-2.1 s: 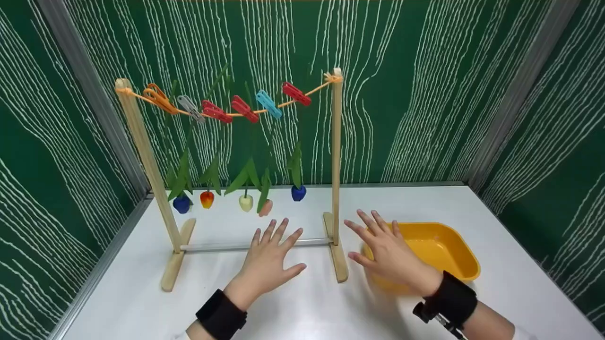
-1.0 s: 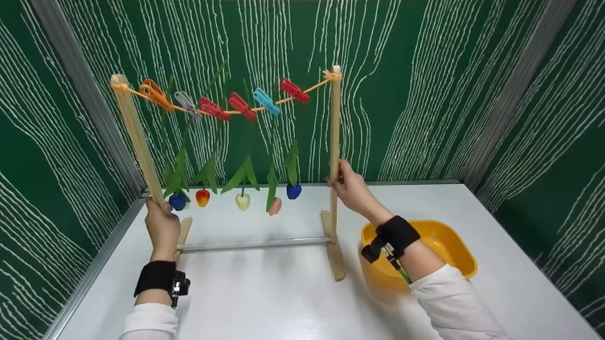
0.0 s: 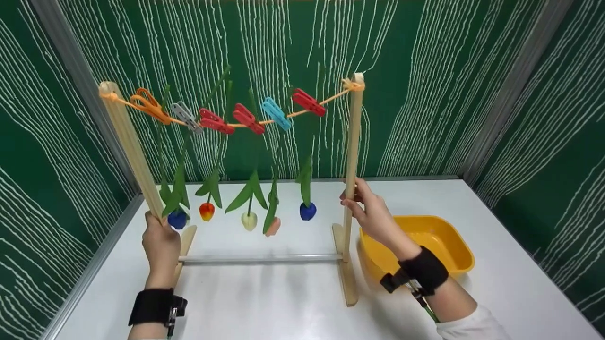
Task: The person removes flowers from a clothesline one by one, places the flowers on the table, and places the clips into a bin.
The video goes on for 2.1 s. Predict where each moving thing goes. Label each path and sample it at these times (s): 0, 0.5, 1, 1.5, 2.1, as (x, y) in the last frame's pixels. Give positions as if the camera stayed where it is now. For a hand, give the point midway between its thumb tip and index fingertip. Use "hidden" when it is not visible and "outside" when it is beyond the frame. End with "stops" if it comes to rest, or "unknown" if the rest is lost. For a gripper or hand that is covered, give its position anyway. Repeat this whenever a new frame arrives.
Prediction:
red clothespin: (309, 102) (309, 102) (309, 102) (309, 102) (321, 115)
blue tulip: (306, 174) (306, 174) (306, 174) (306, 174) (316, 165)
left hand: (177, 213) (180, 219) (162, 226) (298, 199) (342, 146)
right hand: (354, 190) (361, 202) (369, 186) (345, 97) (317, 110)

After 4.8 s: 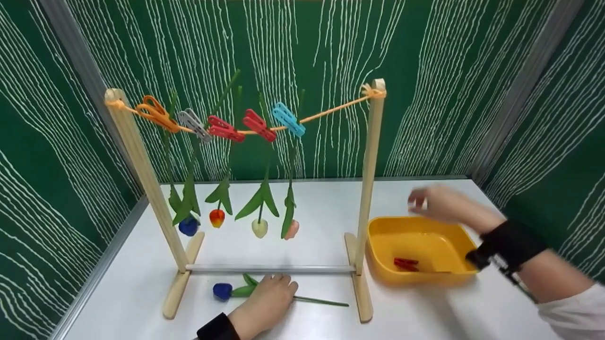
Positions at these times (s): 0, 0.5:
left hand: (304, 291) (310, 205)
right hand: (420, 208) (360, 70)

